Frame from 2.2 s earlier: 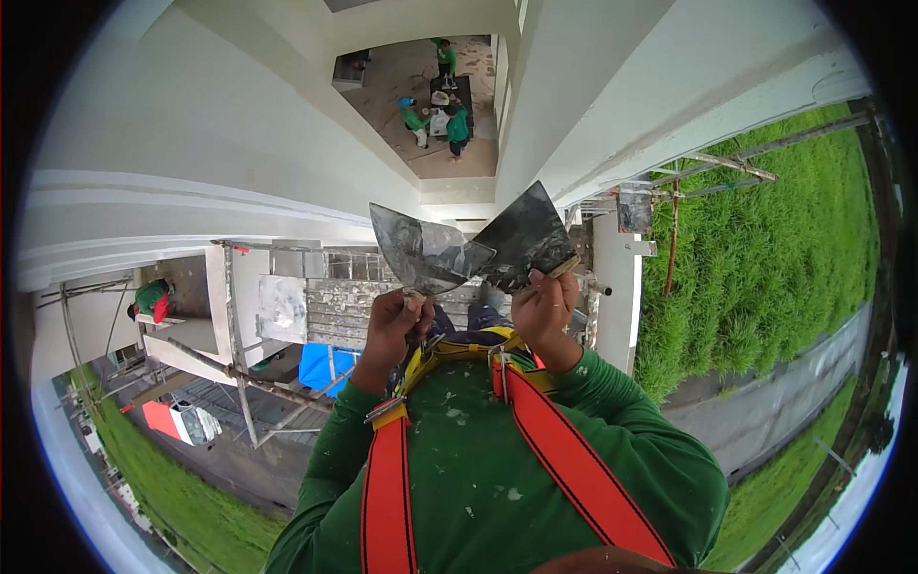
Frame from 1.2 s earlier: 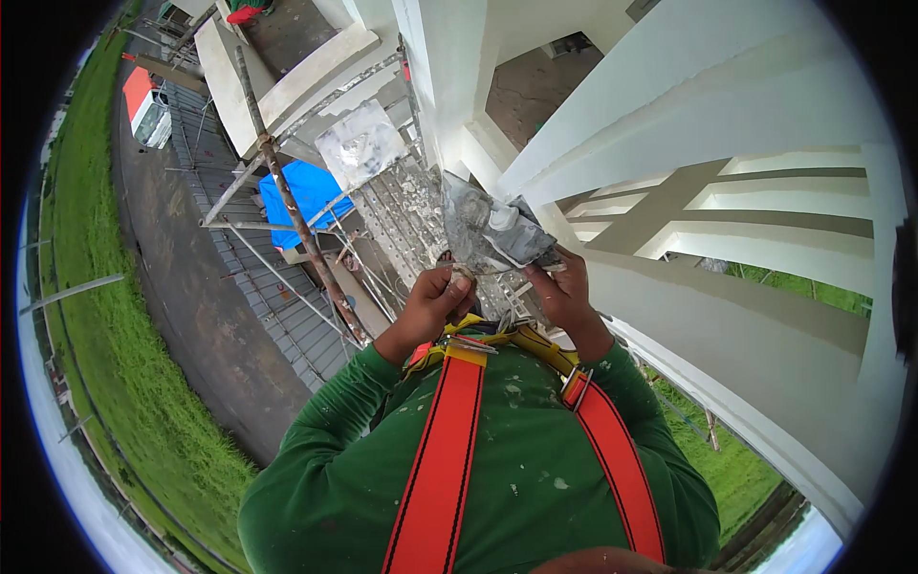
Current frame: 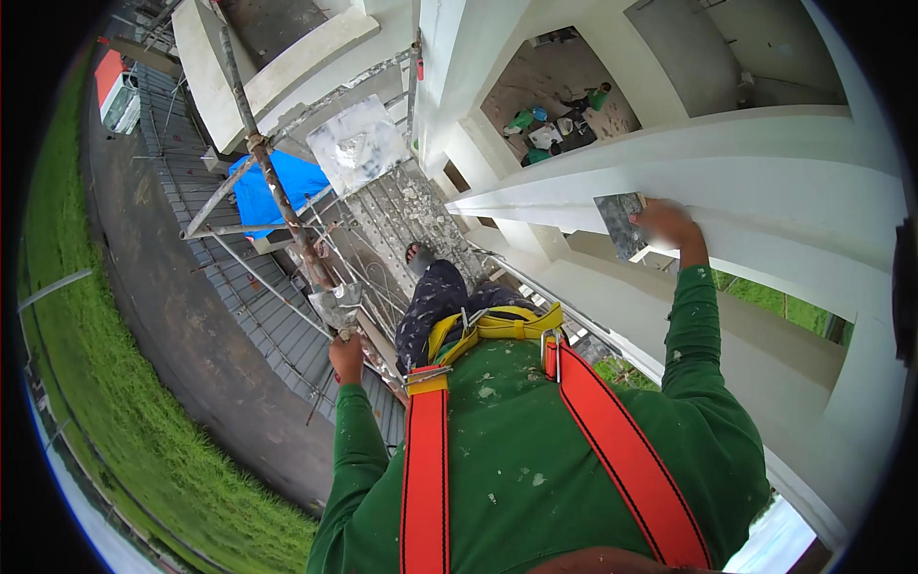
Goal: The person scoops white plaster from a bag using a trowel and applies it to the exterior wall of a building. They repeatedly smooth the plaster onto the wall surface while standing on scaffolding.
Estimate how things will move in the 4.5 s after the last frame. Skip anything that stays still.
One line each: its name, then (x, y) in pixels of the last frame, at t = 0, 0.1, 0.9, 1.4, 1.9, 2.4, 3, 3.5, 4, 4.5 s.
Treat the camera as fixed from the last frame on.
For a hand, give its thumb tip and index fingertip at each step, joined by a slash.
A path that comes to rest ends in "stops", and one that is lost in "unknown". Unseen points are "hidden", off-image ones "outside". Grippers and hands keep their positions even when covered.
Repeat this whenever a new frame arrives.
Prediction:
wide putty knife with handle: (337, 306) (327, 304) (298, 161) (311, 141) (299, 148) (311, 142) (317, 138) (314, 137) (324, 130) (339, 136)
dark rectangular plaster scraper: (622, 224) (623, 220) (463, 168) (383, 155) (356, 145) (375, 137) (381, 136) (387, 147) (360, 103) (351, 114)
left hand: (352, 335)/(349, 338) (346, 332)/(344, 336) (300, 182)/(297, 179) (296, 164)/(293, 161) (291, 170)/(292, 163) (297, 165)/(297, 161) (301, 163)/(301, 156) (305, 162)/(302, 163) (323, 150)/(326, 159) (330, 156)/(328, 168)
right hand: (632, 218)/(627, 207) (634, 215)/(627, 205) (467, 166)/(465, 167) (388, 154)/(384, 156) (361, 151)/(351, 153) (384, 138)/(374, 141) (386, 135)/(380, 141) (390, 138)/(387, 142) (362, 117)/(359, 106) (362, 116)/(347, 113)

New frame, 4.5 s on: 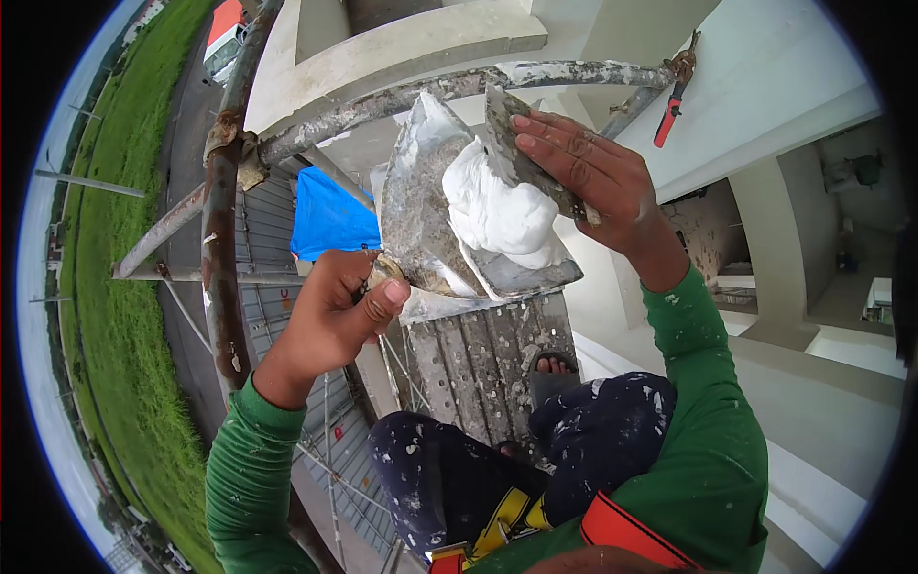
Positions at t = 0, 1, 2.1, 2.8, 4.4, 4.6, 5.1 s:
wide putty knife with handle: (459, 212) (386, 144) (409, 148) (453, 198) (362, 200) (418, 323) hidden
dark rectangular plaster scraper: (524, 151) (473, 234) (611, 113) (516, 152) (742, 367) (852, 476) hidden
left hand: (403, 285)/(387, 315) (346, 198)/(360, 229) (353, 222)/(353, 265) (395, 260)/(379, 297) (328, 251)/(334, 289) (366, 398)/(367, 429) unknown
right hand: (554, 174)/(517, 140) (501, 246)/(482, 245) (581, 155)/(590, 119) (516, 187)/(505, 136) (764, 395)/(760, 376) unknown

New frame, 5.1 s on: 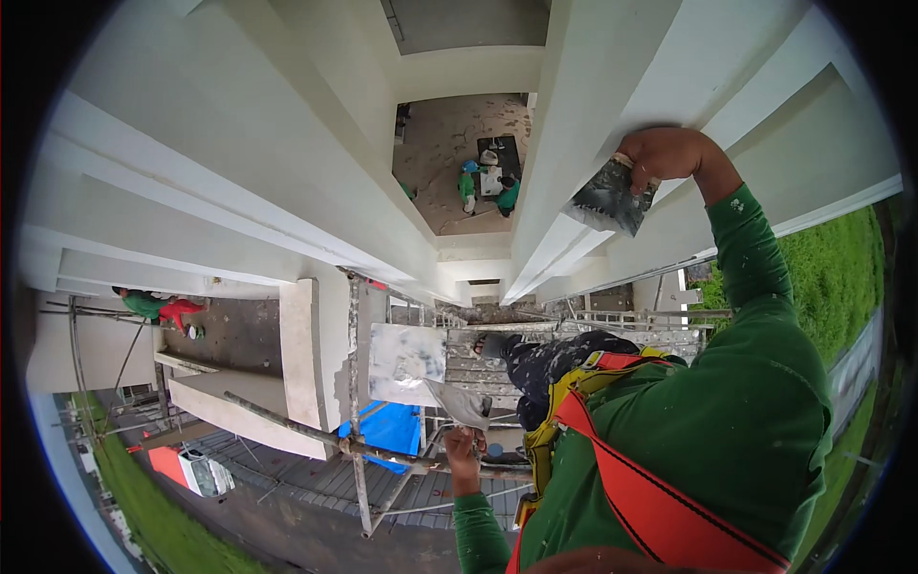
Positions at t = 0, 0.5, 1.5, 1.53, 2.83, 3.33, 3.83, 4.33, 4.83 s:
wide putty knife with handle: (462, 405) (507, 376) (712, 310) (715, 307) (743, 238) (762, 237) (747, 226) (717, 246) (735, 241)
dark rectangular plaster scraper: (612, 198) (602, 223) (712, 291) (714, 297) (834, 244) hidden hidden hidden hidden
left hand: (466, 431)/(475, 439) (509, 401)/(522, 402) (728, 318)/(711, 352) (730, 315)/(714, 348) (742, 269)/(731, 289) (763, 267)/(756, 286) (747, 259)/(742, 278) (715, 277)/(713, 294) (733, 273)/(729, 294)
right hand: (636, 201)/(621, 195) (622, 208)/(599, 203) (725, 293)/(711, 283) (727, 295)/(715, 286) (836, 257)/(837, 257) unknown

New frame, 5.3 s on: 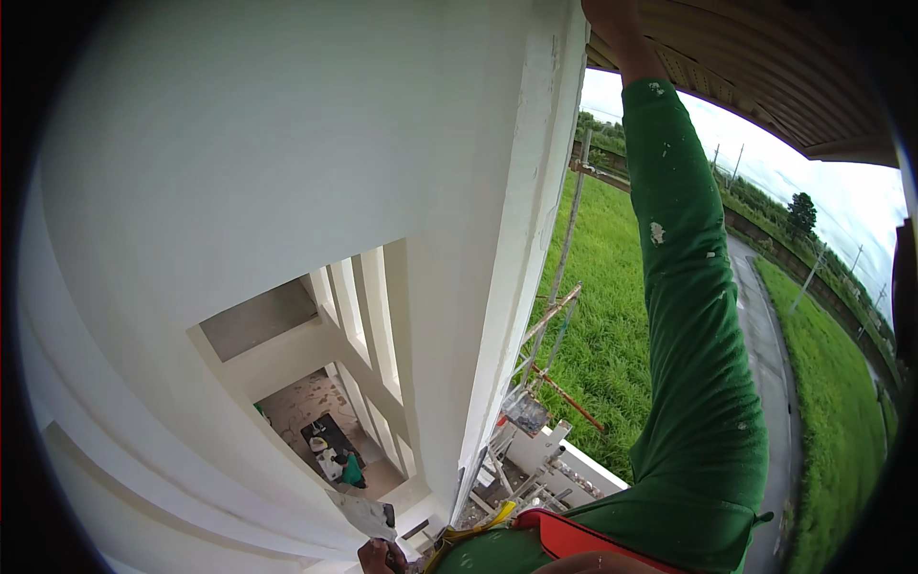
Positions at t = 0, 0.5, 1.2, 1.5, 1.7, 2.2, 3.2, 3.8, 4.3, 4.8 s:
wide putty knife with handle: (367, 517) (376, 516) (398, 515) (388, 525) (379, 527) (390, 512) (393, 488) (422, 444) (389, 419) (408, 487)
dark rectangular plaster scraper: (545, 48) (541, 64) (566, 50) (553, 54) (545, 55) (584, 35) (520, 191) (478, 422) (463, 445) (473, 461)
left hand: (376, 538)/(390, 552) (381, 539)/(397, 553) (402, 537)/(417, 549) (383, 546)/(398, 554) (381, 546)/(396, 556) (392, 534)/(409, 547) (399, 517)/(412, 533) (438, 484)/(448, 495) (393, 445)/(390, 449) (368, 476)/(359, 472)
right hand: outside (552, 80)/(542, 50) (579, 46)/(582, 50) (555, 54)/(561, 51) (543, 47)/(546, 42) outside (546, 210)/(533, 185) (490, 429)/(474, 420) (486, 437)/(466, 437) (484, 438)/(469, 441)

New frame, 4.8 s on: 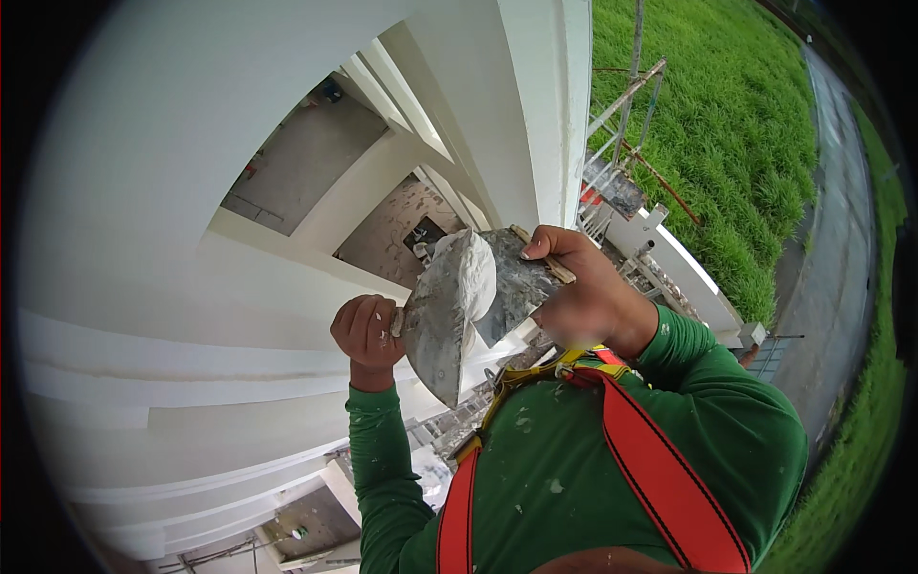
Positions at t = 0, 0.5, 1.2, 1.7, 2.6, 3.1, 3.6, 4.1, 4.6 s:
wide putty knife with handle: (448, 313) (458, 305) (482, 263) (569, 270) (512, 259) (512, 276) (511, 269) (510, 280) (538, 163)
dark rectangular plaster scraper: (514, 281) (570, 216) (592, 252) (621, 225) hidden hidden hidden hidden (642, 25)
left hand: (397, 308)/(388, 304) (459, 346)/(476, 357) (509, 297)/(517, 309) (535, 269)/(528, 273) (525, 285)/(515, 274) (526, 300)/(516, 291) (526, 296)/(521, 292) (524, 304)/(524, 311) (552, 220)/(567, 239)
right hand: (529, 247)/(506, 253) (592, 240)/(587, 227) (606, 246)/(602, 248) (625, 201)/(607, 204) unknown

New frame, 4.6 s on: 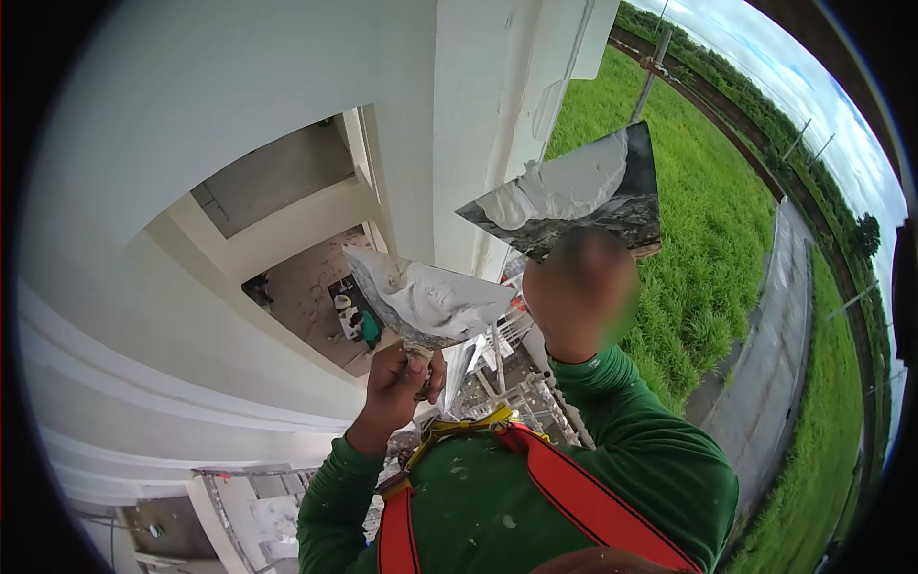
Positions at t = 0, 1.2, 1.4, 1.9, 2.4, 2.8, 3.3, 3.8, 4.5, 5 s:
wide putty knife with handle: (426, 301) (401, 345) (388, 369) (391, 373) (396, 373) (391, 378) (407, 372) (398, 380) (392, 381) (389, 368)
dark rectangular plaster scraper: (574, 195) hidden hidden hidden outside outside outside outside (599, 34) hidden
left hand: (417, 361)/(433, 377) (382, 373)/(377, 369) (377, 393)/(372, 390) (384, 403)/(382, 407) (391, 407)/(383, 412) (390, 408)/(383, 414) (406, 403)/(398, 410) (403, 408)/(396, 415) (399, 412)/(392, 418) (399, 399)/(397, 398)

